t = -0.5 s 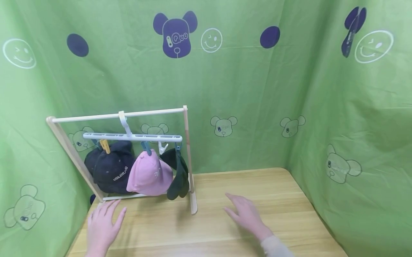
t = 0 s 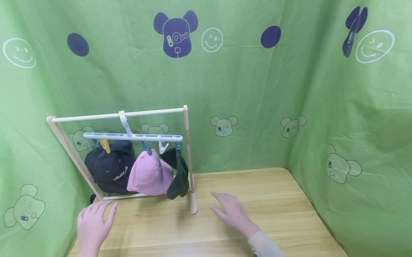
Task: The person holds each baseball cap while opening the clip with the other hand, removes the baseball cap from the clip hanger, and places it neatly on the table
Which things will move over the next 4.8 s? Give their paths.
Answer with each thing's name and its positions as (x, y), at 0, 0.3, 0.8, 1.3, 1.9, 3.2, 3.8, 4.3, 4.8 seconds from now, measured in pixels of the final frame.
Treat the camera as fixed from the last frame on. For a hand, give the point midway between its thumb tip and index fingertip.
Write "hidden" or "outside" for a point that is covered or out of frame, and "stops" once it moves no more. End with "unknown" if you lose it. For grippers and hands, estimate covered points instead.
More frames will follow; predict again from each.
left hand: (125, 202) (119, 198) (117, 184) (116, 168) (108, 151) (102, 117) (101, 111) stops
right hand: (221, 198) (215, 193) (209, 178) (198, 165) (184, 145) (169, 119) (166, 115) stops

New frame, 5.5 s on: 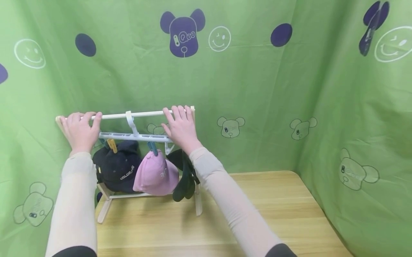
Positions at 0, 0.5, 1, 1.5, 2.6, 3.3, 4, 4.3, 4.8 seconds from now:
wooden rack with white rails: (138, 155) (140, 155) (148, 154) (157, 154) (176, 153) (186, 153) (196, 151) (199, 152) (204, 151)
light blue clip hanger: (137, 137) (139, 137) (147, 136) (156, 136) (176, 135) (186, 133) (197, 133) (200, 133) (205, 133)
black Colorado baseball cap: (117, 171) (118, 171) (127, 170) (135, 171) (154, 170) (162, 170) (170, 169) (173, 168) (177, 168)
left hand: (109, 113) (111, 113) (120, 112) (130, 112) (151, 110) (163, 110) (174, 110) (178, 110) (184, 110)
right hand: (174, 117) (177, 116) (185, 115) (195, 114) (217, 113) (227, 112) (239, 111) (243, 111) (248, 111)

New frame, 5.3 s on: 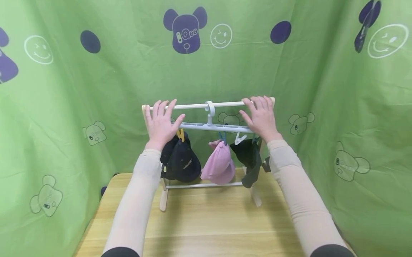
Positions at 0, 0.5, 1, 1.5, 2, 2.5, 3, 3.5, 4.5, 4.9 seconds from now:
right hand: (251, 106) (251, 105) (251, 105) (254, 107) (257, 112) (251, 121) (239, 130) (228, 135) (217, 142) (213, 145)

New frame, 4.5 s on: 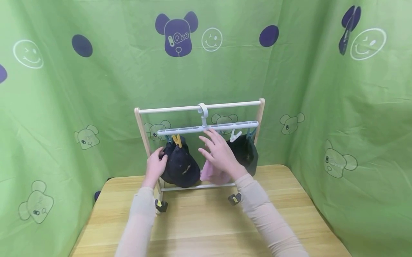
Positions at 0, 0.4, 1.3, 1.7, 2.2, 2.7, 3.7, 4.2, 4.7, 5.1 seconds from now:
black Colorado baseball cap: (180, 166) (181, 168) (178, 172) (176, 175) (172, 177) (169, 181) (163, 187) stops
left hand: (175, 150) (178, 152) (181, 164) (178, 166) (175, 169) (173, 172) (168, 175) stops
right hand: (210, 143) (206, 146) (198, 149) (193, 151) (184, 154) (177, 156) (178, 151) (178, 148) (172, 149) (169, 150)

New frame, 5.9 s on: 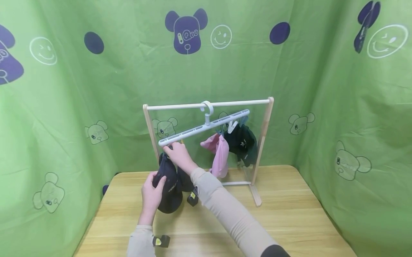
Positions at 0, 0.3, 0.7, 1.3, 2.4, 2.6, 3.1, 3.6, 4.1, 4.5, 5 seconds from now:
black Colorado baseball cap: (169, 186) (169, 186) (169, 187) (169, 189) (170, 191) (170, 191) (169, 193) (168, 195) (169, 195) (167, 197) (164, 198)
left hand: (174, 174) (173, 174) (173, 174) (174, 174) (176, 175) (176, 175) (176, 176) (175, 176) (175, 177) (173, 178) (168, 181)

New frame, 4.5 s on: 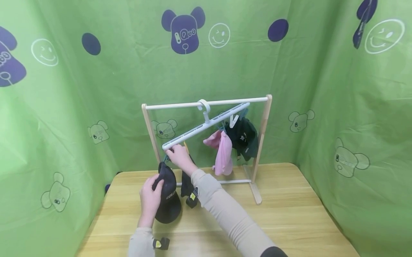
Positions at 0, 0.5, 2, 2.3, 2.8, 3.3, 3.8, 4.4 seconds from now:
black Colorado baseball cap: (167, 194) (164, 195) (152, 201) (149, 203) (142, 207) (134, 210) (128, 213) (126, 216)
left hand: (173, 176) (168, 179) (153, 186) (148, 188) (136, 193) (129, 196) (119, 203) (115, 207)

